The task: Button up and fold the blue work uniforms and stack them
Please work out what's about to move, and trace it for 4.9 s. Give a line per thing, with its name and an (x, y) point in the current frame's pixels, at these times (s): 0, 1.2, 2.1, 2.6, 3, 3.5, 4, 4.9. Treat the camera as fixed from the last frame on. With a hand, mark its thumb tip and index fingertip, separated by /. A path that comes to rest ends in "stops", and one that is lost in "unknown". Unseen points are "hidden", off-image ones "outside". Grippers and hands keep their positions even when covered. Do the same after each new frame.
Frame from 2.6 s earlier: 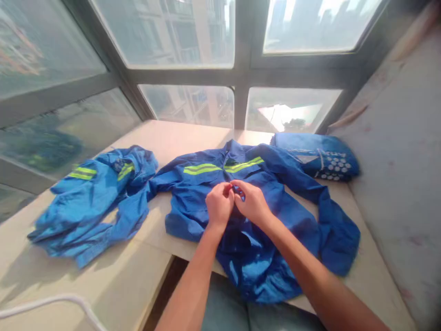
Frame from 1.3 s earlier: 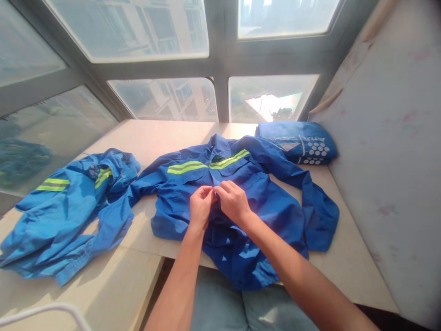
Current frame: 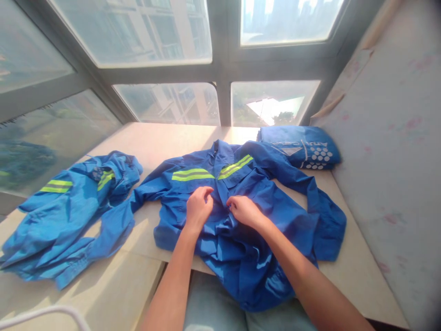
dark blue work jacket with yellow reflective stripes: (231, 217) (233, 226) stops
left hand: (209, 197)/(215, 192) (211, 191)/(215, 186) (214, 207)/(215, 208) (216, 185)/(212, 187) (223, 187)/(220, 187) (222, 189)/(221, 188) (220, 191)/(223, 188) (220, 188)/(218, 189)
right hand: (233, 207)/(225, 208) (240, 188)/(239, 186) (235, 190)/(236, 189) (233, 188)/(231, 185) (227, 188)/(227, 185) (226, 190)/(224, 186) (224, 198)/(221, 190) (223, 194)/(222, 193)

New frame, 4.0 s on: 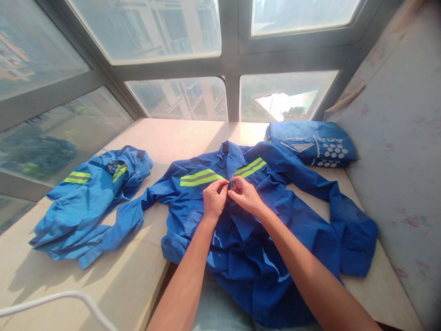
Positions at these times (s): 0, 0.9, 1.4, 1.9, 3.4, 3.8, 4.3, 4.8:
left hand: (227, 185)/(230, 183) (227, 183)/(225, 184) (226, 185)/(225, 183) (226, 187)/(225, 184) (205, 182)/(209, 186) (210, 169)/(215, 166) (215, 187)/(215, 187) (216, 187)/(217, 180)
right hand: (231, 193)/(228, 185) (230, 188)/(229, 187) (230, 187)/(229, 187) (228, 183)/(227, 187) (239, 174)/(238, 178) (236, 185)/(236, 191) stops

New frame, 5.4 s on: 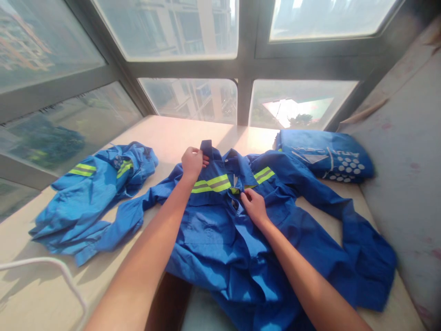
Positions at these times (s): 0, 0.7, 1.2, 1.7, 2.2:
dark blue work jacket with yellow reflective stripes: (245, 233) (243, 230) (232, 212) (231, 210) (227, 210)
left hand: (201, 152)/(203, 152) (219, 191)/(216, 179) (209, 173)/(210, 164) (194, 286)/(197, 270) (203, 278)/(200, 253)
right hand: (242, 194)/(241, 199) (227, 178)/(221, 176) (245, 176)/(239, 168) (315, 330)/(302, 304) (296, 279)/(287, 269)

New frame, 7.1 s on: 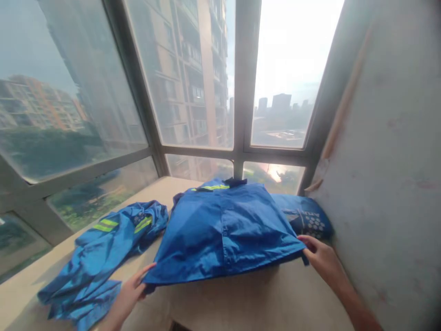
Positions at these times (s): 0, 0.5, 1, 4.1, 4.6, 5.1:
dark blue work jacket with yellow reflective stripes: (225, 225) (221, 247) (222, 252) (219, 237) (216, 244) (221, 237)
right hand: (301, 245)/(298, 240) (311, 313)/(300, 295) (317, 307)/(311, 294) (326, 158)/(323, 159) unknown

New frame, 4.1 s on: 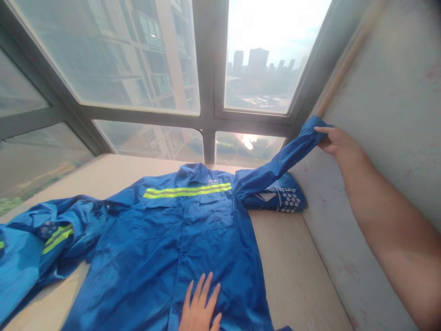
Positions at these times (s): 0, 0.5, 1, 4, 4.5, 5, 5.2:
left hand: (212, 308)/(222, 285) (216, 305)/(222, 285) (197, 296)/(211, 294) unknown

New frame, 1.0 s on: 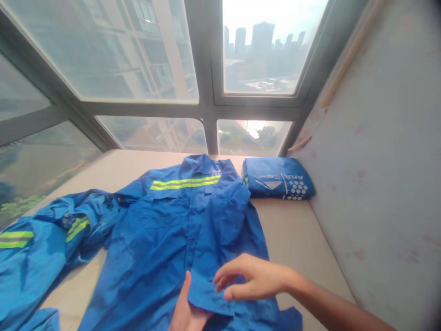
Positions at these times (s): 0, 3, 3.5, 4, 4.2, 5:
dark blue work jacket with yellow reflective stripes: (187, 232) (183, 234) (182, 233) (182, 226) (183, 225) (182, 222)
right hand: (228, 300)/(215, 286) (244, 193)/(238, 189) (240, 188)/(236, 187) (240, 194)/(234, 190) (244, 191)/(238, 190) (244, 188)/(241, 189)

